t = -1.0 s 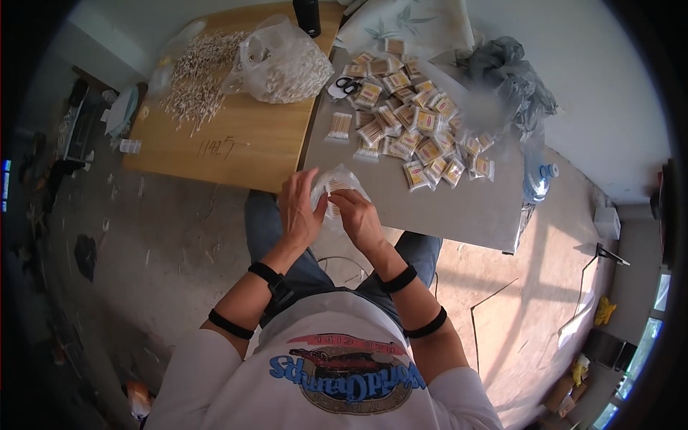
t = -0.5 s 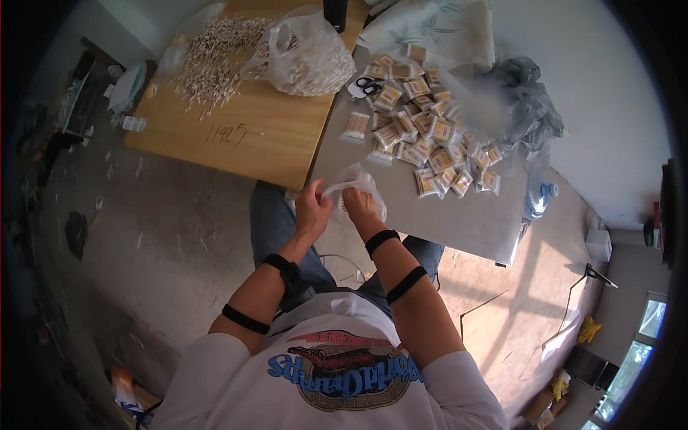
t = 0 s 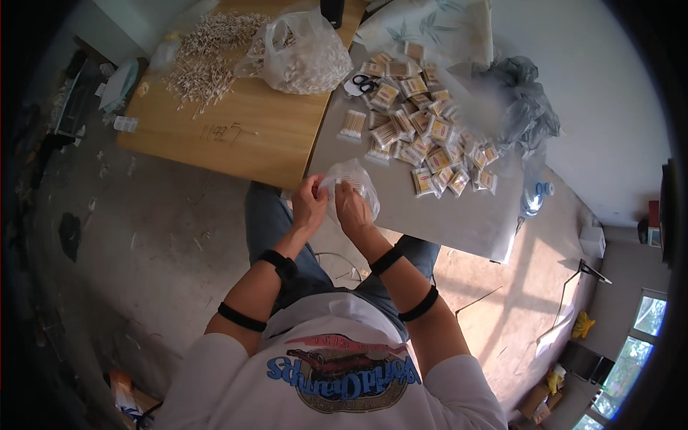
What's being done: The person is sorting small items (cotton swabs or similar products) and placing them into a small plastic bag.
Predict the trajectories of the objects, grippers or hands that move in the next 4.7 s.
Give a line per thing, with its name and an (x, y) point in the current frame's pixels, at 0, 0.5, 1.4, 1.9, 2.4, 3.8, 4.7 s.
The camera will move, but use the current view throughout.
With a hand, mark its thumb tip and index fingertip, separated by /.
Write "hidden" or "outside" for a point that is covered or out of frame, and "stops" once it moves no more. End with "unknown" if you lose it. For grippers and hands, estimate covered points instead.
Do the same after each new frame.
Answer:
small clear plastic bag: (350, 188) (353, 185) (357, 189) (357, 189) (357, 189) (353, 188) (330, 187)
packet of cotton swabs: (423, 182) (423, 182) (418, 181) (418, 181) (407, 186) hidden hidden
left hand: (325, 189)/(322, 179) (331, 195)/(328, 181) (324, 210)/(326, 191) (329, 216)/(334, 204) (324, 220)/(327, 207) (353, 204)/(354, 196) (347, 193)/(344, 183)
right hand: (344, 197)/(342, 194) (348, 202)/(339, 192) (416, 188)/(434, 192) (413, 185)/(428, 195) (407, 188)/(410, 191) (366, 213)/(366, 213) (355, 205)/(354, 204)

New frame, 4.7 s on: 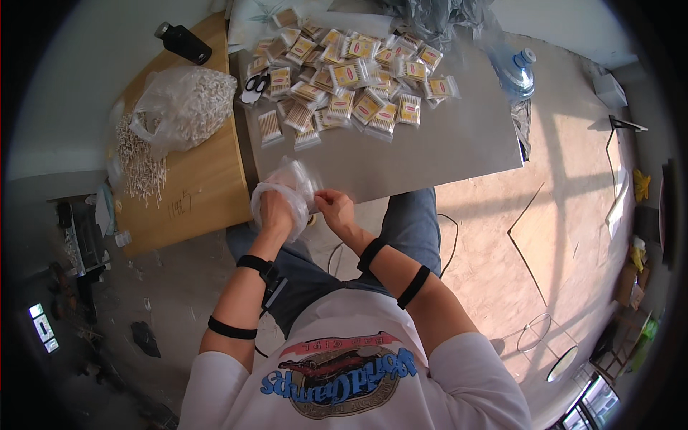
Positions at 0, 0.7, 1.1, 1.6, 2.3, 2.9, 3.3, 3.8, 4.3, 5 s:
small clear plastic bag: (285, 195) (276, 200) (284, 198) (274, 204) (305, 185) (326, 179) (317, 186) (326, 182) (312, 193) (311, 190)
packet of cotton swabs: hidden hidden hidden (277, 203) hidden hidden hidden hidden (301, 197) (308, 193)
left hand: (297, 193)/(292, 185) (293, 207)/(281, 200) (299, 196)/(288, 172) (261, 215)/(234, 206) (285, 214)/(277, 207) (314, 212)/(304, 195) (340, 203)/(312, 179) (321, 204)/(297, 182) (293, 192)/(279, 179) (290, 192)/(272, 178)
right hand: (318, 196)/(320, 193) (302, 203)/(306, 204) (315, 195)/(317, 197) (307, 195)/(299, 191) (303, 197)/(297, 191) (327, 191)/(318, 174) (325, 188)/(306, 169) (334, 185)/(320, 174) (376, 123)/(380, 114) (365, 128)/(371, 109)

